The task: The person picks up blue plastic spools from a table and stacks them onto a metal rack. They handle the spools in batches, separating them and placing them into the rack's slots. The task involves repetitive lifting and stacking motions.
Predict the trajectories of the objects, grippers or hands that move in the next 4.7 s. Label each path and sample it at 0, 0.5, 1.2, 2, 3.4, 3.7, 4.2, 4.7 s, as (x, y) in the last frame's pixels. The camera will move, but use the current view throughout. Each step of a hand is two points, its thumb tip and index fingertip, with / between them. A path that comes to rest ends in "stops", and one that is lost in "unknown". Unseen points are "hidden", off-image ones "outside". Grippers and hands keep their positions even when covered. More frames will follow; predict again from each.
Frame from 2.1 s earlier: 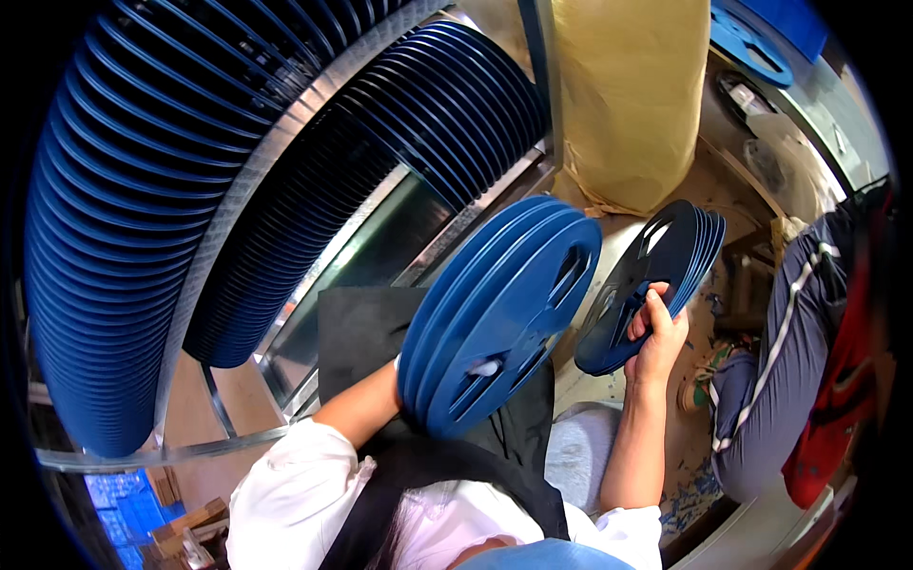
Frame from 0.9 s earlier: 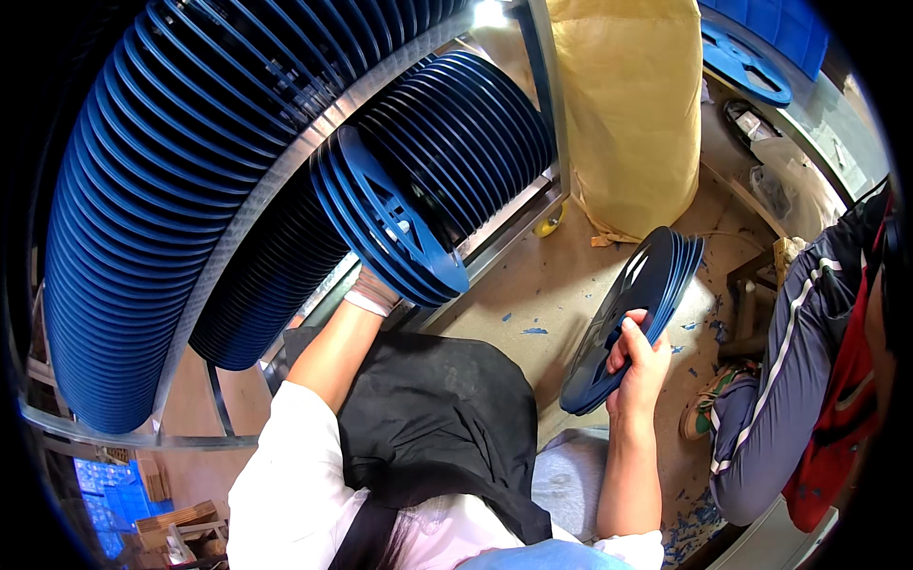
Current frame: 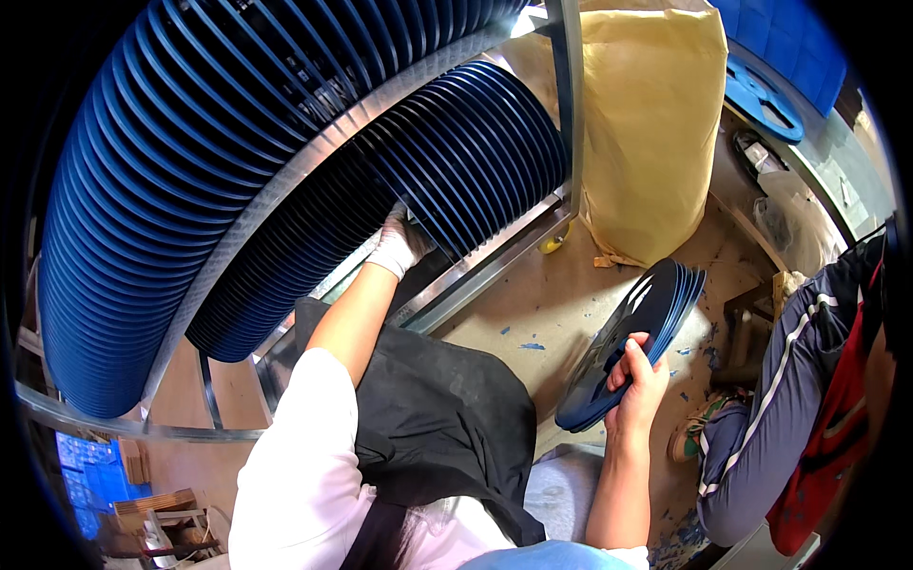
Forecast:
blue plastic spool: (621, 343) (616, 332) (616, 317) (535, 285) (528, 293) (532, 293) (529, 281) (515, 269)
blue plastic spool: (632, 346) (628, 332) (623, 325) (689, 333) (547, 297) (534, 291) (535, 281) (531, 270)
blue plastic spool: (643, 349) (640, 333) (628, 330) (701, 343) (661, 325) (708, 340) (728, 354) (714, 332)
left hand: (407, 192)/(434, 194) (396, 221)/(423, 223) (521, 318)/(518, 285) (517, 301)/(575, 304) (554, 332)/(580, 324) (503, 311)/(568, 315) (513, 307)/(571, 309) (544, 309)/(564, 291)
right hand: (632, 341)/(635, 338) (653, 360)/(648, 346) (730, 396)/(688, 355) (719, 401)/(693, 355) (650, 391)/(639, 363) (733, 439)/(716, 391) (767, 467)/(749, 432) (770, 452)/(750, 420)

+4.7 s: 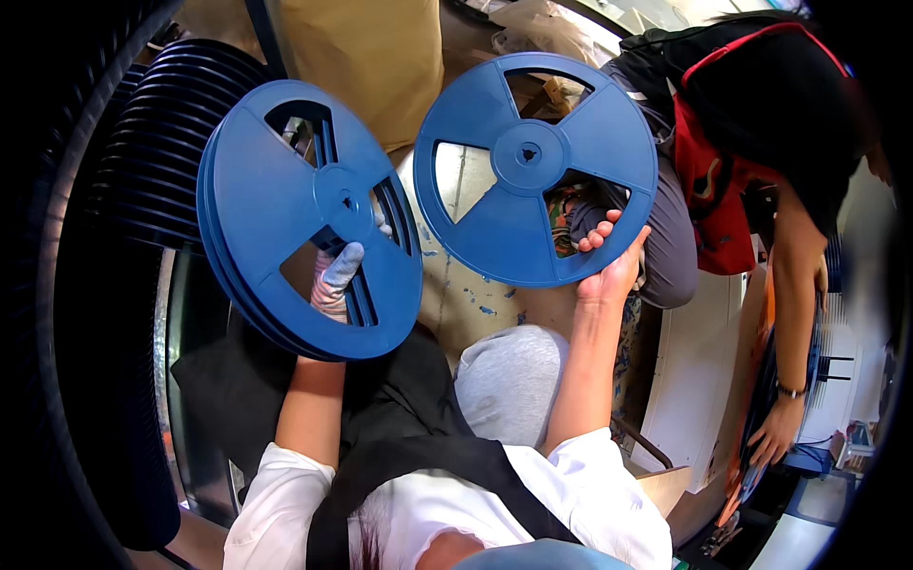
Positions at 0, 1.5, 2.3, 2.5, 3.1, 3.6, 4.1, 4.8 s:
blue plastic spool: (307, 224) (306, 246) (269, 324) (244, 419) (162, 321) (170, 260) (165, 268) (165, 268)
blue plastic spool: (322, 214) (316, 233) (286, 340) (266, 428) (167, 306) (175, 242) (166, 250) (166, 250)
blue plastic spool: (532, 161) outside hidden hidden hidden hidden hidden hidden
left hand: (361, 241)/(366, 211) (370, 268)/(363, 238) (343, 370)/(333, 313) (313, 443)/(298, 394) (188, 291)/(189, 288) (145, 258)/(161, 227) (191, 285)/(215, 270) (127, 278)/(139, 265)
right hand: (652, 228)/(615, 213) outside (403, 197)/(401, 181) (387, 211)/(385, 199) (365, 227)/(360, 212) (375, 225)/(370, 210) (385, 219)/(382, 204) (312, 266)/(297, 248)

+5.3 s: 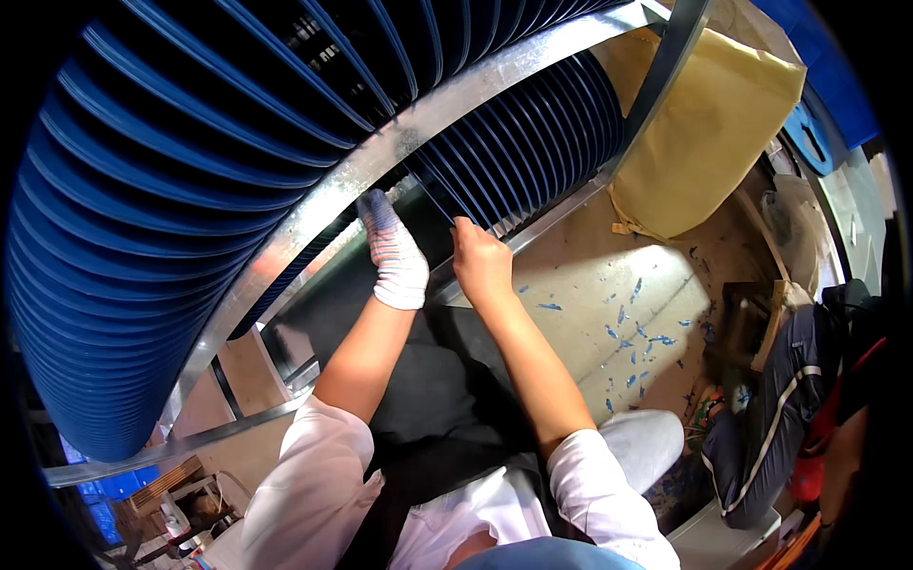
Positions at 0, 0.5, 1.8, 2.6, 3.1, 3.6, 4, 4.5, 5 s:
blue plastic spool: (445, 192) (513, 378) (422, 236) (432, 191) (431, 190) (434, 176) (383, 180) (439, 254) (435, 199)
blue plastic spool: (459, 178) (459, 178) (459, 178) (459, 178) (459, 178) (459, 178) (401, 175) (605, 310) (603, 314)
left hand: (367, 193)/(360, 182) (402, 251)/(404, 233) (440, 227)/(434, 224) (411, 172)/(438, 163) (425, 168)/(450, 163) (435, 184)/(452, 178) (406, 194)/(419, 188) (461, 264)/(455, 238) (438, 185)/(441, 171)
right hand: (458, 235)/(462, 224) (525, 412)/(521, 411) (544, 377)/(550, 349) (525, 386)/(527, 364) (535, 383)/(537, 363) (471, 225)/(468, 203) (421, 213)/(428, 206) (671, 380)/(657, 365) (650, 382)/(642, 371)

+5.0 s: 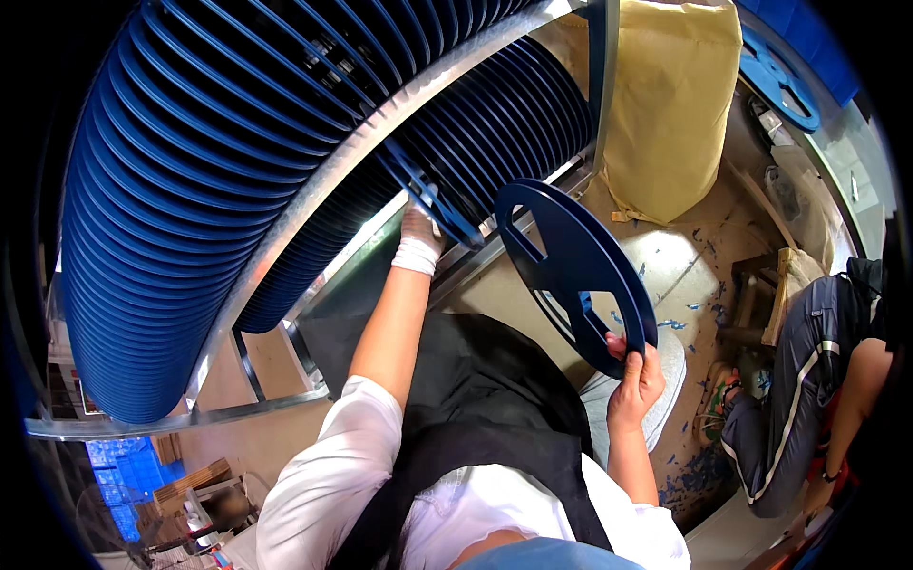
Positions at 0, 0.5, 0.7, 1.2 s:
blue plastic spool: (431, 195) (458, 177) (451, 180) hidden
blue plastic spool: (576, 279) (578, 279) (588, 273) (545, 250)
left hand: (434, 183)/(437, 172) (447, 172)/(466, 163) (428, 176)/(435, 171) (409, 290)/(402, 273)
right hand: (635, 349)/(626, 338) (638, 351)/(627, 341) (667, 347)/(653, 335) (662, 301)/(639, 292)

